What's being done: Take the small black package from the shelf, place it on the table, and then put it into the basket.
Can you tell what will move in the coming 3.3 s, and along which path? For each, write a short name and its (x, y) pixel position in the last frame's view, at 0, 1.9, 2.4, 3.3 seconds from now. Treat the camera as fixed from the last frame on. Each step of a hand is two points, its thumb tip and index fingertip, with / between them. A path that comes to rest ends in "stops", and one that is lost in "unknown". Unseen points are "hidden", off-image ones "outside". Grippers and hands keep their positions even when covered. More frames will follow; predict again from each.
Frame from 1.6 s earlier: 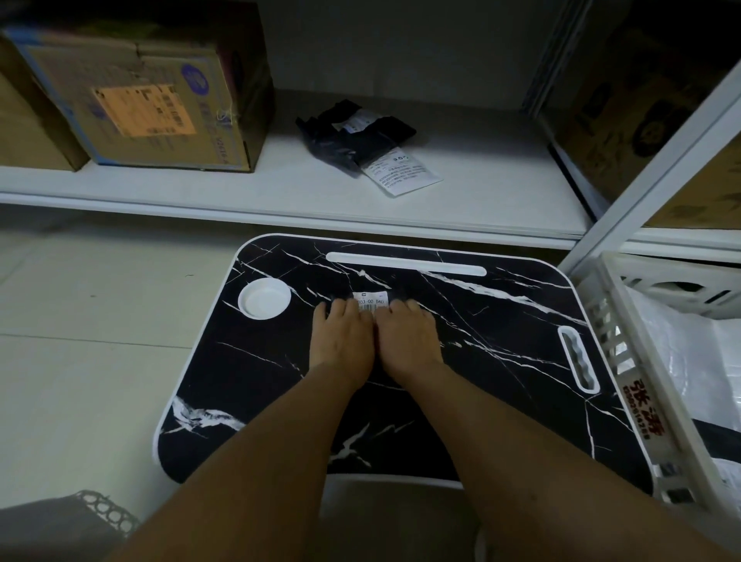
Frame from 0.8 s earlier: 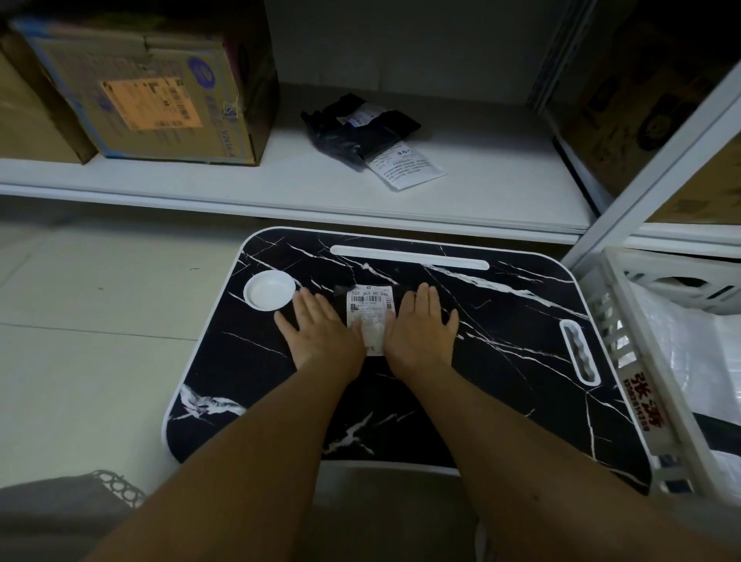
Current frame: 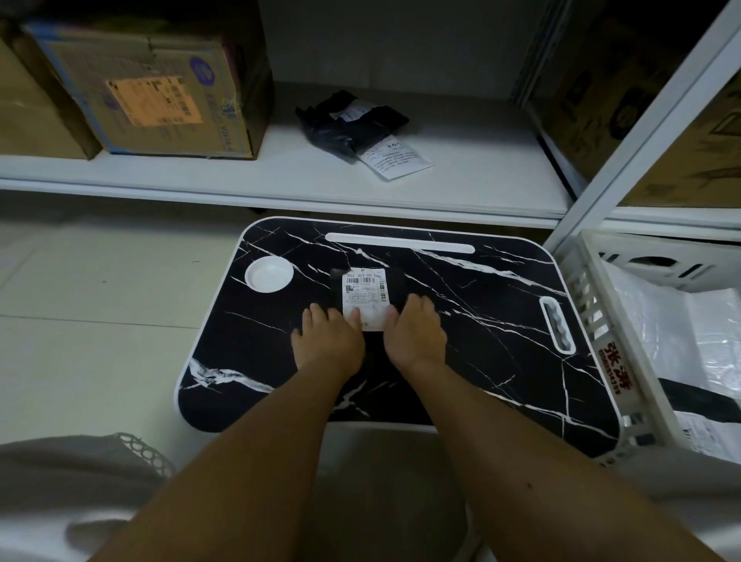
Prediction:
small black package with white label: (367, 301) (740, 364) (717, 361) hidden
left hand: (352, 310)/(328, 308) (679, 343)/(653, 336) (653, 329)/(654, 329) (507, 242)/(507, 245)
right hand: (390, 305)/(407, 296) (664, 382)/(659, 380) (608, 405)/(608, 361) (548, 239)/(538, 240)

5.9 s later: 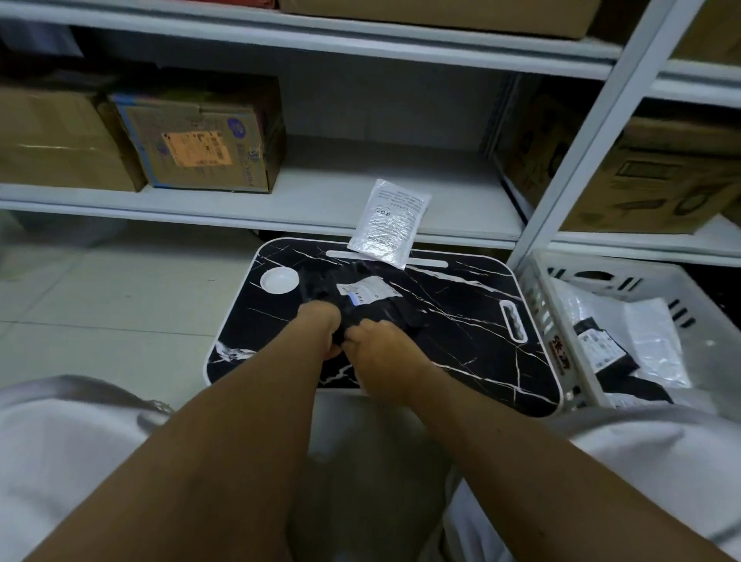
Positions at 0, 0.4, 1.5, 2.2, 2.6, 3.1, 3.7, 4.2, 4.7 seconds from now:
black package with white and blue label: (361, 299) (384, 308) (373, 321) (371, 322) (370, 328) (370, 327) (367, 321) (367, 329) (368, 316)
left hand: (335, 317)/(333, 318) (337, 310)/(327, 295) (362, 312)/(347, 300) (361, 307)/(331, 295) (364, 333)/(358, 307) (371, 362)/(358, 314) (360, 320)/(360, 304) (340, 315)/(310, 314) (326, 329)/(316, 316)
right hand: (349, 357)/(342, 346) (381, 342)/(373, 336) (377, 321)/(384, 322) (376, 305)/(381, 291) (368, 329)/(369, 310) (368, 347)/(372, 316) (369, 319)/(370, 306) (389, 314)/(405, 304) (402, 314)/(417, 298)

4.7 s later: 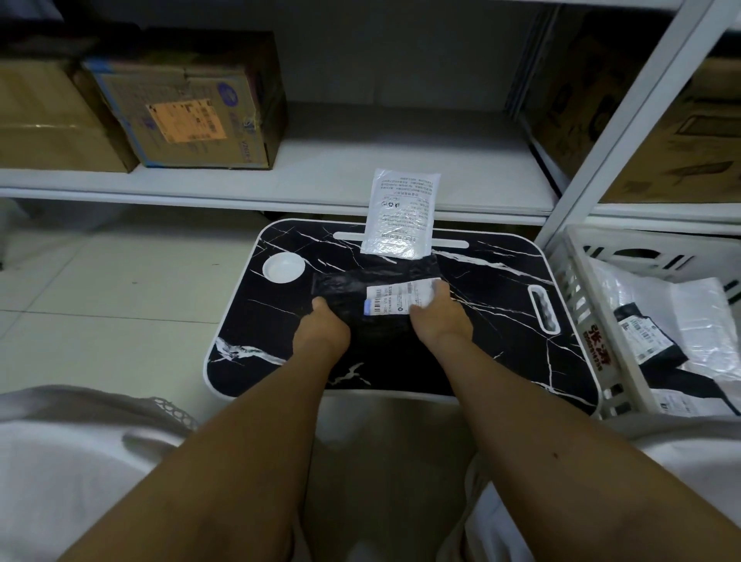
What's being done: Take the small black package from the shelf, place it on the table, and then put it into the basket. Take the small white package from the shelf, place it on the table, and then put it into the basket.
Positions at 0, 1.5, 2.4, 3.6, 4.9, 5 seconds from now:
black package with white and blue label: (377, 304) outside outside hidden (718, 418) (718, 418)
small white bubble package with printed text: (401, 214) (401, 214) (401, 214) (414, 213) (403, 304) (403, 301)
left hand: (331, 323)/(320, 307) (721, 406)/(706, 402) (671, 421)/(675, 406) (439, 267)/(432, 257) (387, 319)/(373, 291) (395, 329)/(388, 284)
right hand: (415, 304)/(432, 285) outside (635, 429)/(696, 423) (507, 242)/(497, 235) (436, 322)/(444, 317) (417, 310)/(424, 293)

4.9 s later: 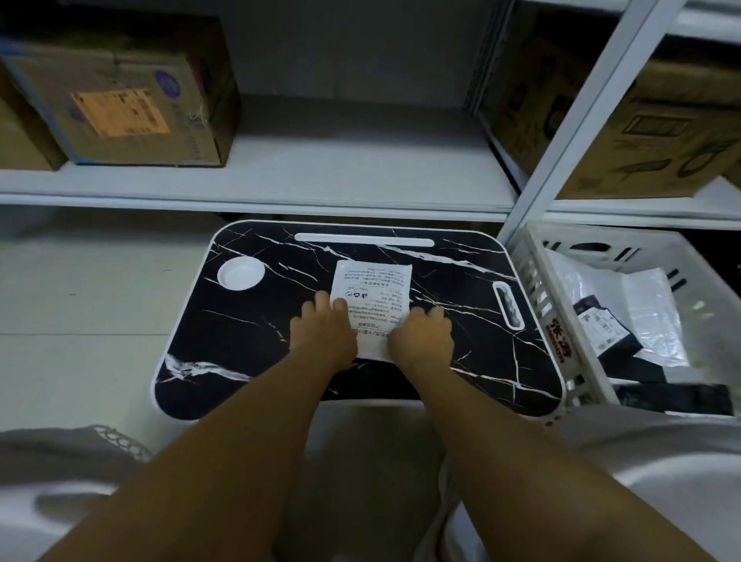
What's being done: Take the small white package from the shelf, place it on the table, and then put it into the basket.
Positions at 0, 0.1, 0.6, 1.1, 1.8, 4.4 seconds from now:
small white bubble package with printed text: (370, 307) (371, 305) (371, 302) (371, 305) (373, 311) (654, 301)
left hand: (353, 326)/(338, 297) (363, 335)/(354, 289) (360, 349)/(357, 312) (365, 320)/(366, 288) (370, 289)/(363, 266) (637, 299)/(618, 302)
right hand: (404, 326)/(412, 319) (384, 315)/(391, 297) (362, 346)/(366, 316) (370, 312)/(377, 286) (375, 289)/(382, 266) (702, 309)/(688, 310)

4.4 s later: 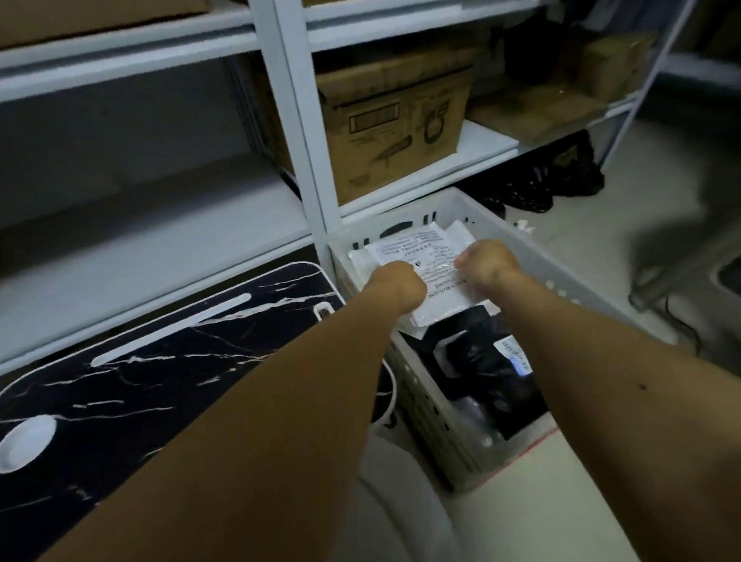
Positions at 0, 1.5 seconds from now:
small white bubble package with printed text: (426, 272) (431, 312)
left hand: (403, 281)/(400, 287) (447, 328)/(438, 313)
right hand: (462, 261)/(460, 265) (420, 368)/(428, 327)

